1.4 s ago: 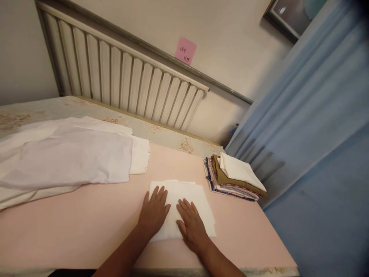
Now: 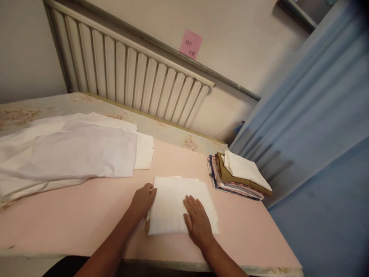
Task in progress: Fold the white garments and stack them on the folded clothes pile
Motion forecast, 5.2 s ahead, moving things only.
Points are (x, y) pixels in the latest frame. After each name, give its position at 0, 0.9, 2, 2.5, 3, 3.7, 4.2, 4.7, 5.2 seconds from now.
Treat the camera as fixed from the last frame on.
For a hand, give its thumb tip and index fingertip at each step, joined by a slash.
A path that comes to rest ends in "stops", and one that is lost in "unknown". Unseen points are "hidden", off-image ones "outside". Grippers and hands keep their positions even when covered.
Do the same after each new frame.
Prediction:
left hand: (155, 189)/(155, 191) (153, 208)/(155, 200) (161, 190)/(161, 186) (159, 185)/(158, 177) (155, 183)/(155, 175) (176, 199)/(177, 190) (173, 200)/(174, 188) stops
right hand: (187, 214)/(183, 201) (189, 213)/(185, 199) (197, 208)/(194, 197) (197, 208)/(193, 197) (197, 208)/(193, 196) (197, 208)/(193, 196) (197, 208)/(193, 195) (198, 203)/(196, 192) (181, 211)/(178, 196)

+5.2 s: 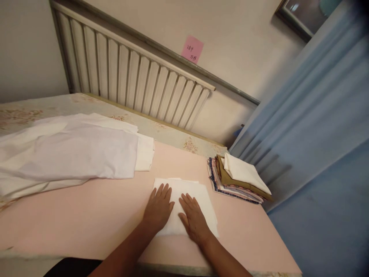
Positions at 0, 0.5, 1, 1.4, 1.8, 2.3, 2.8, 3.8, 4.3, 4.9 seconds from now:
left hand: (171, 201)/(172, 189) (171, 201)/(172, 189) (171, 201)/(172, 189) (171, 201)/(172, 189) (171, 201)/(172, 189) (171, 200)/(172, 189) (171, 200)/(172, 189) (167, 191)/(165, 181) (166, 194)/(163, 184) (171, 203)/(171, 192)
right hand: (181, 213)/(179, 198) (185, 202)/(183, 190) (190, 192)/(191, 183) (192, 191)/(194, 182) (197, 196)/(198, 186) (205, 213)/(206, 199) (197, 214)/(197, 199) (170, 193)/(169, 183) (170, 193)/(169, 183) (179, 211)/(174, 199)

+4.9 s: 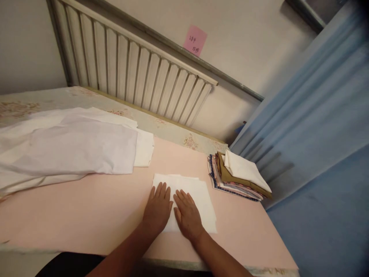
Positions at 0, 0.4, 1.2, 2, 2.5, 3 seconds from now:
left hand: (170, 199)/(170, 188) (169, 200)/(170, 188) (168, 199)/(169, 188) (167, 199)/(169, 188) (168, 200)/(169, 188) (160, 199)/(162, 189)
right hand: (178, 208)/(173, 195) (177, 207)/(174, 195) (177, 208)/(176, 196) (176, 211)/(175, 198) (176, 213)/(175, 200) (170, 234)/(172, 209)

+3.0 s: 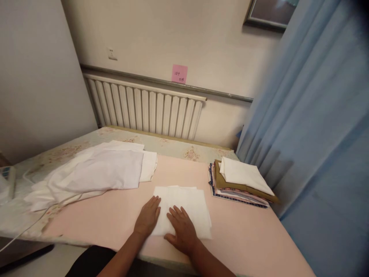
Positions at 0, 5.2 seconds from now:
left hand: (159, 208)/(161, 199) (115, 185)/(114, 187)
right hand: (165, 236)/(167, 215) (191, 223)/(185, 218)

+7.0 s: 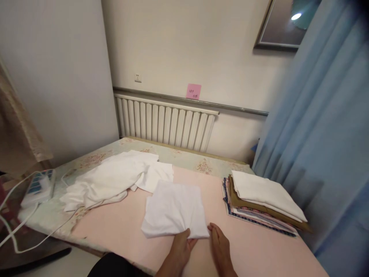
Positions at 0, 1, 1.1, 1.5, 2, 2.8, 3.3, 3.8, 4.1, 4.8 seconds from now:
white collared shirt with blue label: (176, 210) (188, 209) (189, 207) (194, 196) (197, 186) (194, 189) (194, 190) (192, 187) (192, 214) (194, 216)
left hand: (192, 229)/(187, 220) (165, 210)/(165, 209) (169, 211)/(167, 207) (176, 200)/(174, 196) unknown
right hand: (213, 228)/(209, 225) (214, 236)/(214, 227) (214, 234)/(215, 226) (216, 220)/(217, 215) (217, 204)/(218, 198) (202, 174)/(204, 173) (201, 174)/(202, 171) (200, 190)/(198, 190) (196, 250)/(196, 252) (225, 251)/(222, 240)

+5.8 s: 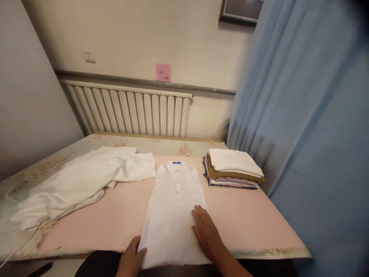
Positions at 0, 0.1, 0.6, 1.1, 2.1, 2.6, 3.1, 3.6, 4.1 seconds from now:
left hand: (141, 247)/(145, 241) (140, 249)/(144, 241) (172, 218)/(172, 205) (175, 215)/(175, 202) (161, 214)/(156, 203) (173, 214)/(171, 202) (164, 209)/(160, 198) (157, 216)/(154, 205) (170, 222)/(168, 209)
right hand: (198, 226)/(193, 212) (197, 229)/(191, 215) (200, 231)/(192, 217) (187, 219)/(185, 208) (190, 214)/(189, 203) stops

